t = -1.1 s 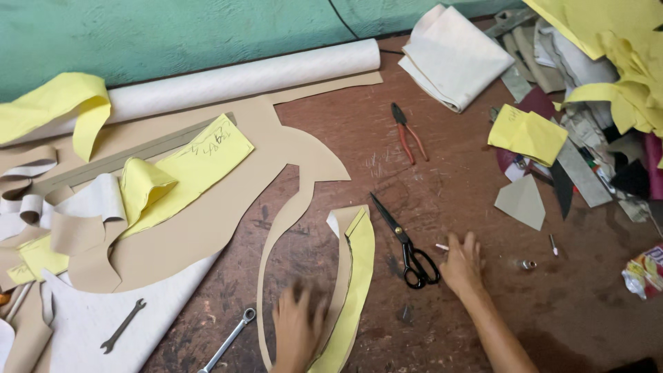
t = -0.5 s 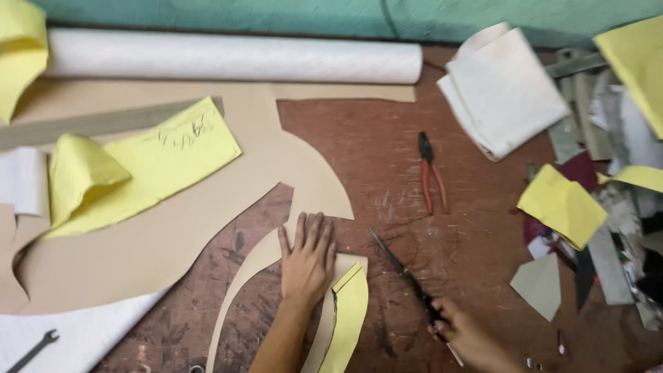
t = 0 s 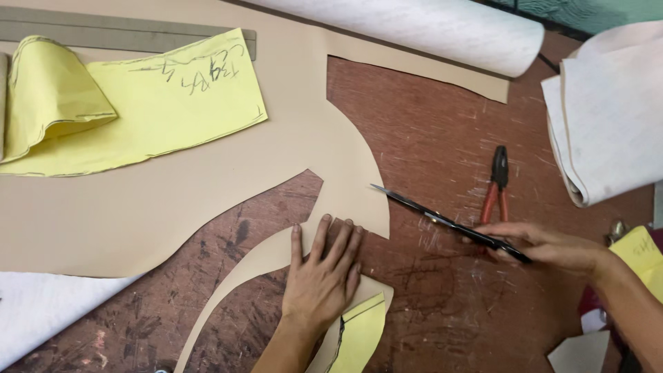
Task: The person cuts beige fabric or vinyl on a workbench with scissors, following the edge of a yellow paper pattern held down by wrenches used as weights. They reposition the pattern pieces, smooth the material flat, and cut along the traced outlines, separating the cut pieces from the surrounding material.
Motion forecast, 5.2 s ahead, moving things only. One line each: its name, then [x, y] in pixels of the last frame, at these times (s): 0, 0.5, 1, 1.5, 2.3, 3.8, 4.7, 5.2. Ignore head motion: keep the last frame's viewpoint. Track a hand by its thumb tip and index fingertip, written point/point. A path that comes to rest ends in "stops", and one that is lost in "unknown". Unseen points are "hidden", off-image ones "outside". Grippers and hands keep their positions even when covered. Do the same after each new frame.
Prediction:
black tailor's scissors: [451, 224] [425, 202] [402, 184] [412, 177] [411, 190] [399, 202] [432, 370] outside
curved yellow paper pattern strip: [359, 342] [359, 342] [359, 342] [359, 342] [359, 342] [359, 342] [359, 342] outside
curved beige vinyl panel: [331, 342] [331, 342] [331, 342] [331, 342] [331, 342] [331, 342] [331, 342] outside
thin beige vinyl offcut strip: [254, 263] [254, 263] [254, 263] [248, 262] [231, 270] [232, 272] hidden hidden
left hand: [359, 266]/[357, 226] [358, 265]/[358, 225] [360, 265]/[359, 225] [358, 261]/[356, 224] [335, 256]/[341, 224] [335, 265]/[341, 238] outside outside
right hand: [492, 253]/[477, 238] [465, 223]/[456, 208] [447, 206]/[426, 191] [448, 197]/[438, 186] [440, 215]/[431, 205] [423, 235]/[411, 227] outside outside

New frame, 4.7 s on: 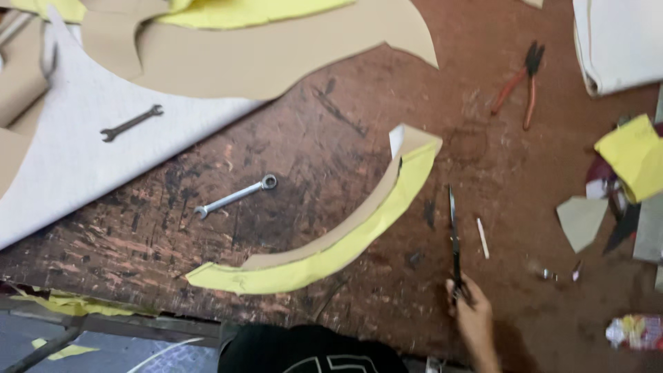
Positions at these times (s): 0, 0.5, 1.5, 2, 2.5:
black tailor's scissors: [455, 249] [443, 250] hidden hidden [438, 224]
curved yellow paper pattern strip: [350, 247] [342, 244] [366, 198] [359, 222] [357, 228]
curved beige vinyl panel: [354, 219] [351, 216] [372, 163] [366, 190] [361, 198]
left hand: [120, 362]/[118, 334] [282, 282]/[279, 242] [305, 263]/[306, 235] [284, 261]/[284, 231] [296, 286]/[303, 257]
right hand: [453, 286]/[455, 274] [430, 285]/[447, 273] [450, 77]/[467, 50] [415, 153]/[449, 129] [409, 160]/[427, 146]

